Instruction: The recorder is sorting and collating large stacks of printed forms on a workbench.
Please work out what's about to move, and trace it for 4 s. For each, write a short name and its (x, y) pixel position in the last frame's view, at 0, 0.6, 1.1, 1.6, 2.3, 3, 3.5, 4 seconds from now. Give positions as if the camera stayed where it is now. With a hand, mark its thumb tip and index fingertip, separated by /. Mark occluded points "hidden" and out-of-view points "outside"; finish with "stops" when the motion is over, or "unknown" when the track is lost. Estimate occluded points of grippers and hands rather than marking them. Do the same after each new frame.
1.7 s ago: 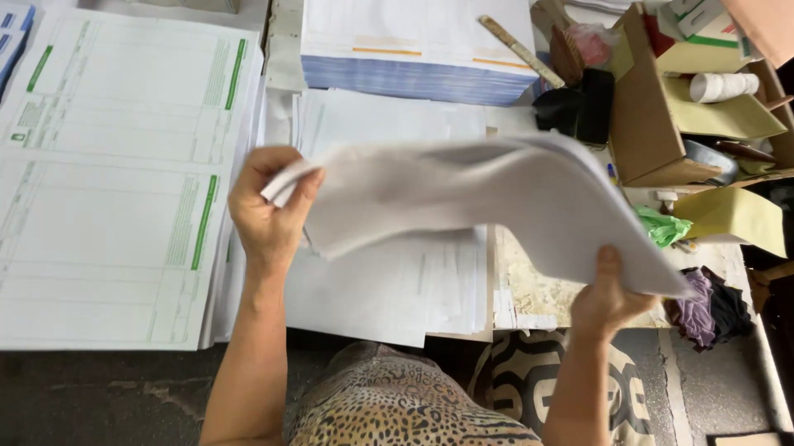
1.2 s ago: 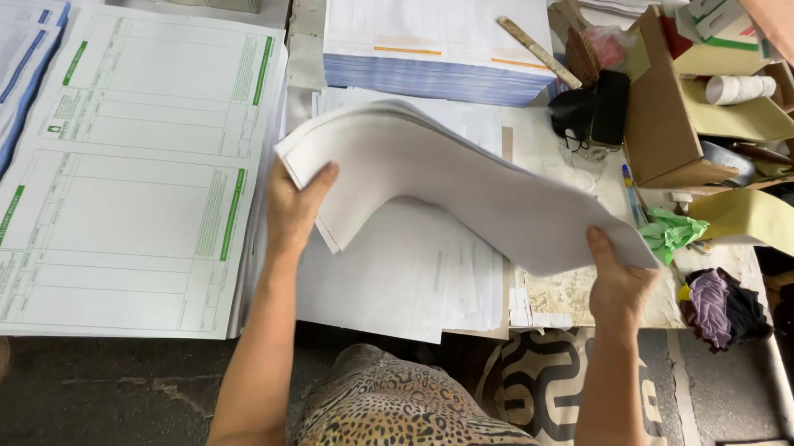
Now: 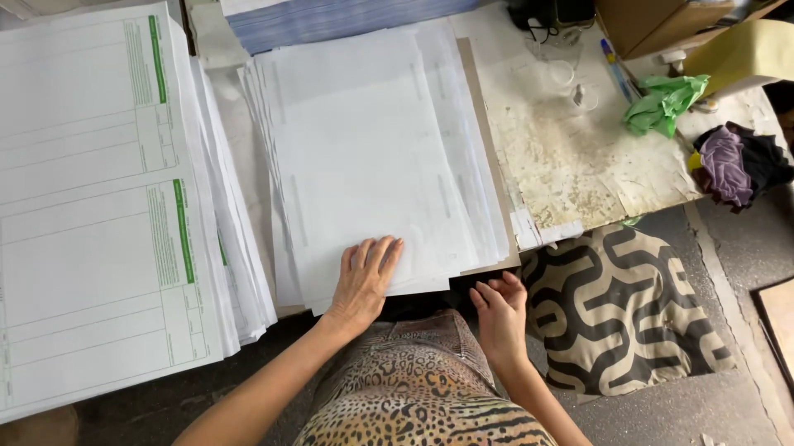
stack of white forms with orange print: (366, 161) (366, 161) (368, 161) (372, 163) (496, 186) (449, 213) (437, 207) (441, 198)
brown cardboard sheet: (486, 149) (486, 149) (486, 149) (493, 147) (526, 27) (456, 42) (466, 2) outside
left hand: (375, 281)/(398, 243) (394, 295)/(403, 247) (414, 294)/(401, 238) (410, 309)/(408, 248) (332, 178)/(304, 150) (339, 193)/(308, 175) (337, 212)/(302, 192) (369, 210)/(345, 194)
right hand: (479, 283)/(489, 267) (474, 259)/(452, 251) (476, 262)/(443, 244) (423, 272)/(438, 251) (623, 179)/(616, 165) (548, 143)/(543, 134) (545, 131)/(544, 120) (529, 162)/(530, 139)

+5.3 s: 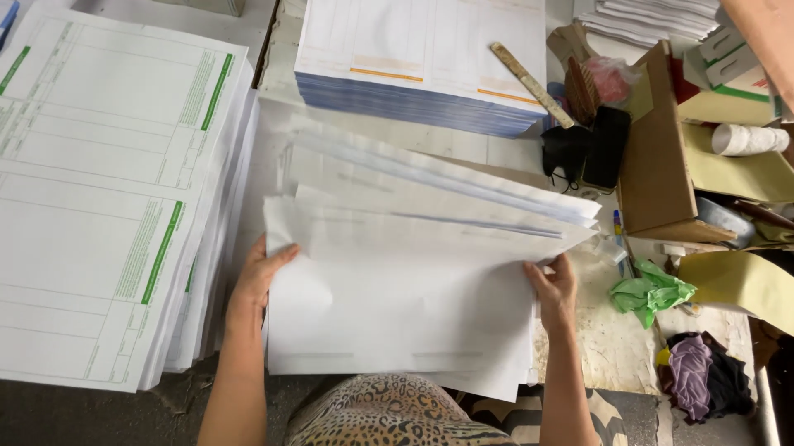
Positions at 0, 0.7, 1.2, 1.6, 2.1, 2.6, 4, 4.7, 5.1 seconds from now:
stack of white forms with orange print: (416, 266) (403, 265) (413, 261) (450, 202) (442, 273) (431, 228) (414, 269) (452, 264) (440, 255)
left hand: (299, 253)/(300, 239) (289, 247)/(287, 236) (326, 233)/(319, 222) (229, 262)/(228, 280) (278, 286)/(245, 241) (289, 249)/(285, 223) (347, 240)/(328, 226) (267, 273)/(267, 268) (278, 265)/(266, 248)
right hand: (526, 266)/(547, 256) (520, 256)/(523, 248) (507, 255)/(514, 242) (636, 303)/(646, 314) (601, 312)/(636, 287) (555, 278)/(566, 260) (495, 281)/(514, 256) (623, 329)/(623, 326) (614, 310)/(616, 313)

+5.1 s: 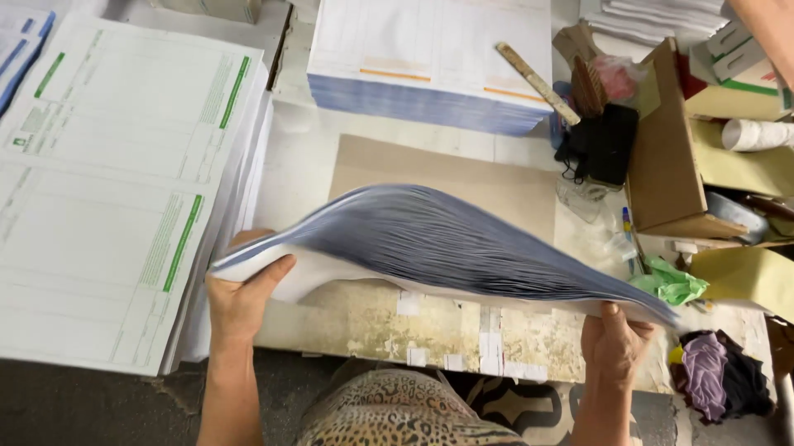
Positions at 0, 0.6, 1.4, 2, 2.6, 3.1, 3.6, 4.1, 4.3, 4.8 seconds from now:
stack of white forms with orange print: (440, 248) (448, 246) (446, 276) (428, 261) (453, 219) (447, 222) (444, 244) (447, 252) (444, 253) (433, 257)
left hand: (285, 258)/(274, 241) (336, 208)/(337, 200) (348, 286)/(369, 243) (325, 243)/(321, 256) (275, 223)/(273, 217) (300, 224)/(281, 181) (339, 195)/(326, 175) (378, 266)/(375, 225) (380, 226)/(379, 222) (387, 217)/(381, 216)
right hand: (615, 301)/(616, 304) (563, 256)/(564, 250) (530, 266)/(559, 232) (562, 261)/(554, 271) (639, 292)/(643, 276) (579, 288)/(612, 247) (501, 350)/(502, 333) (541, 309)/(518, 298) (496, 289)/(515, 263) (495, 241)/(509, 226)

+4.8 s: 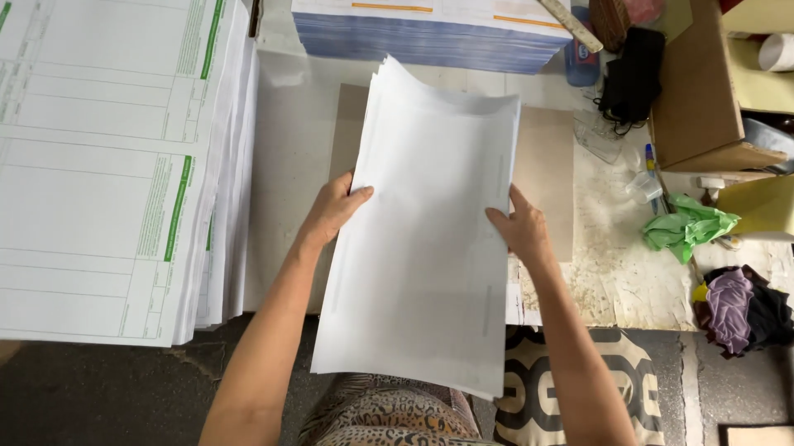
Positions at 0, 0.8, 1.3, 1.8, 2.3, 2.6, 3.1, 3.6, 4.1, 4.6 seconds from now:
stack of white forms with orange print: (424, 229) (507, 111) (519, 104) (503, 98) (436, 248) (418, 249) (425, 243) (470, 167) (545, 104) (511, 96)
left hand: (373, 190)/(367, 189) (335, 128)/(343, 167) (336, 95)/(324, 13) (344, 128)/(339, 118) (414, 194)/(413, 158) (392, 173)/(388, 161) (397, 205)/(390, 173) (366, 141)/(350, 186) (345, 118)/(342, 166) (369, 119)/(365, 109)
right hand: (489, 209)/(503, 191) (644, 170)/(633, 181) (633, 157)/(676, 124) (560, 162)/(566, 149) (499, 206)/(513, 171) (466, 225)/(450, 187) (472, 218)/(501, 198) (578, 178)/(559, 180) (645, 169)/(644, 165) (594, 140)/(634, 115)

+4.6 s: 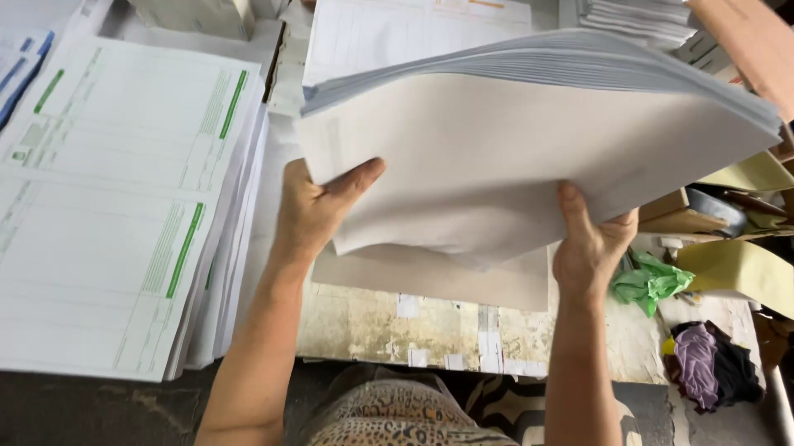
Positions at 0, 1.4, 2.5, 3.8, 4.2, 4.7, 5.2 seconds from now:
stack of white forms with orange print: (496, 149) (448, 242) (456, 204) (423, 265) (423, 263) (463, 196) (450, 222)
left hand: (378, 160)/(374, 152) (364, 226)/(350, 216) (324, 202)/(302, 166) (375, 238)/(388, 213) (349, 241)/(335, 221) (287, 242)/(293, 237) (286, 222)/(276, 191)
right hand: (566, 188)/(599, 169) (518, 251)/(527, 234) (587, 245)/(601, 230) (492, 275)/(515, 225) (495, 279)/(510, 257) (621, 282)/(622, 288) (615, 274)/(632, 238)

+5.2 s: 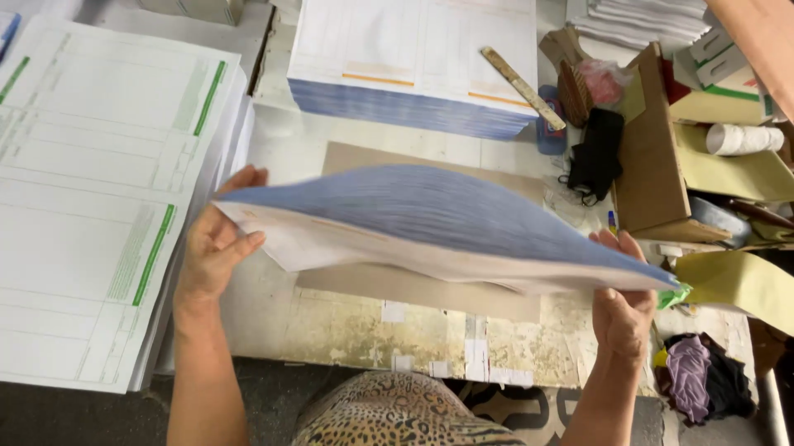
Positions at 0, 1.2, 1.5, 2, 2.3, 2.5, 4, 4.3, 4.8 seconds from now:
stack of white forms with orange print: (434, 229) (457, 224) (438, 268) (436, 256) (450, 262) (434, 264) (540, 178) (516, 179) (482, 162)
left hand: (263, 228)/(253, 195) (390, 87)/(394, 66) (451, 163)/(473, 129) (364, 285)/(368, 271) (382, 303)/(370, 261) (379, 262)/(368, 247) (368, 239)/(369, 234) (370, 215)/(369, 207) (343, 225)/(344, 200)
right hand: (606, 284)/(624, 247) (524, 315)/(539, 294) (467, 350)/(466, 339) (473, 362)/(467, 345) (514, 330)/(501, 320) (480, 336)/(489, 314) (588, 264)/(597, 261) (573, 242)/(590, 231) (560, 163)/(561, 147)

